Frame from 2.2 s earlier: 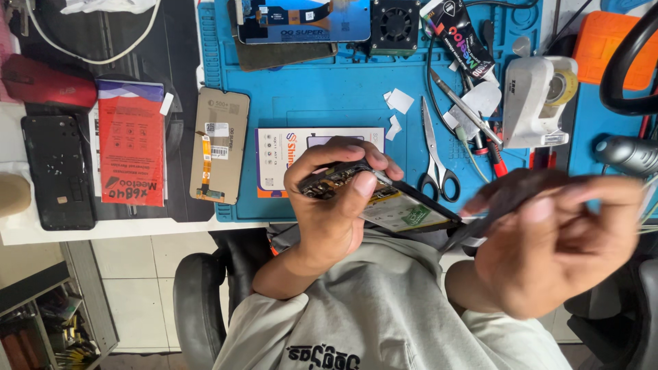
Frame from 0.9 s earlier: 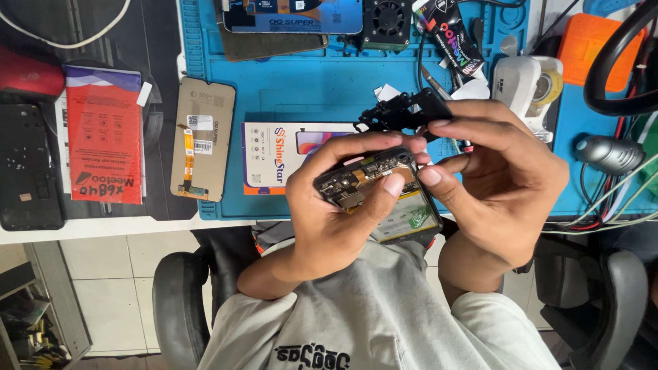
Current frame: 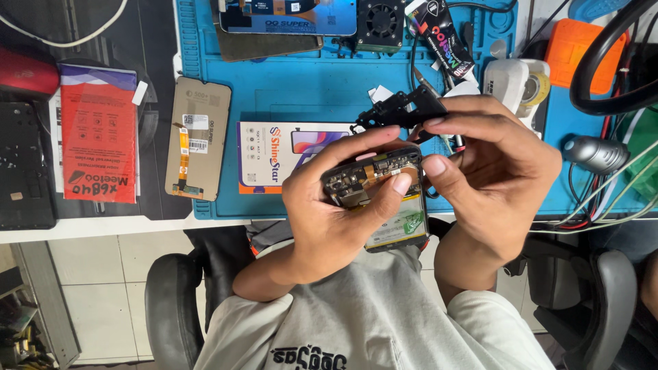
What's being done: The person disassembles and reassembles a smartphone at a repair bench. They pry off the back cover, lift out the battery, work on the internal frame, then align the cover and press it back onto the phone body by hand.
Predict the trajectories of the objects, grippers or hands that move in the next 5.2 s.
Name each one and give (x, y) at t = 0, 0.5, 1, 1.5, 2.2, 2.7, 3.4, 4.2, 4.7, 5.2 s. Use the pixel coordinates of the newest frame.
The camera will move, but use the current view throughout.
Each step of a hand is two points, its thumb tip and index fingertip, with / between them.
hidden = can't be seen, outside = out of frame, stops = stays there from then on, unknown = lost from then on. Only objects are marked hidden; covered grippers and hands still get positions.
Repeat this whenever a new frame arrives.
black plastic motherboard cover: (401, 110) (398, 116) (402, 117) (405, 122) (404, 122) (408, 125) (406, 125) (408, 121) stops
left hand: (404, 181)/(392, 137) (403, 179)/(390, 141) (405, 178)/(390, 139) (408, 181)/(392, 138) (415, 189)/(386, 138) (417, 190)/(390, 136) (418, 193)/(390, 140) (410, 186)/(387, 133) stops
right hand: (428, 159)/(439, 122) (424, 159)/(437, 124) (431, 159)/(444, 129) (425, 162)/(443, 130) (428, 170)/(442, 136) (423, 169)/(443, 139) (427, 173)/(443, 138) (418, 176)/(438, 143) (422, 182)/(440, 143) (426, 182)/(443, 135)

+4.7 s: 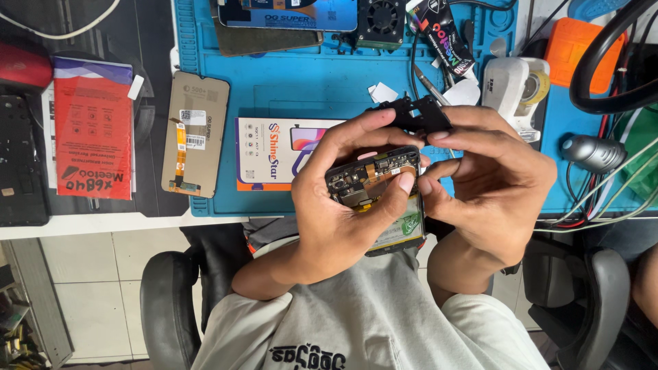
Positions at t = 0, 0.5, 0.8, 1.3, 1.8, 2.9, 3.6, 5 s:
black plastic motherboard cover: (407, 114) (408, 114) (410, 111) (407, 108) (410, 111) (409, 127) (405, 129) (399, 127)
left hand: (410, 178)/(385, 122) (412, 176)/(388, 119) (411, 174)/(386, 116) (411, 170)/(383, 113) (412, 172)/(388, 112) (408, 170)/(387, 140) (405, 176)/(377, 140) (403, 181)/(383, 151)
right hand: (422, 177)/(440, 137) (426, 176)/(444, 129) (427, 171)/(446, 122) (427, 169)/(440, 119) (427, 173)/(443, 122) (419, 184)/(444, 146) (415, 182)/(440, 149) (415, 180)/(436, 137)

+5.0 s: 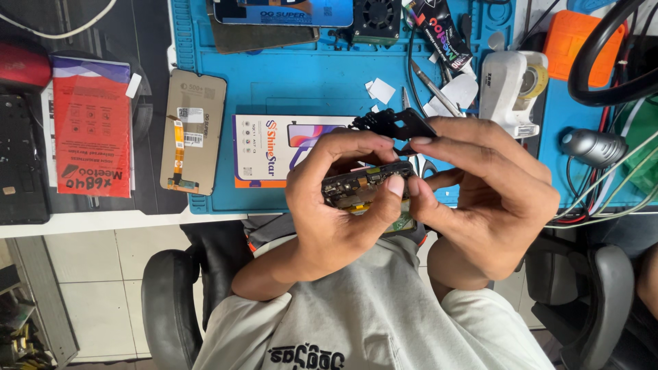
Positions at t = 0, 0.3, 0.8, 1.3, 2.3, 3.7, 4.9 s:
opened smartphone with exposed battery: (372, 195) (369, 194) (370, 193) (371, 191) (373, 191) (372, 187) (376, 182)
black plastic motherboard cover: (394, 123) (395, 121) (397, 120) (399, 120) (398, 124) (395, 106) (420, 151)
left hand: (398, 177)/(377, 147) (392, 173)/(369, 142) (391, 166)/(368, 136) (390, 165)/(367, 136) (405, 175)/(365, 131) (400, 168)/(360, 119) (374, 149)/(366, 138)
right hand: (410, 176)/(430, 134) (424, 172)/(431, 132) (414, 178)/(428, 135) (415, 179)/(433, 134) (413, 179)/(429, 158) (414, 171)/(426, 117) (439, 160)/(466, 136)

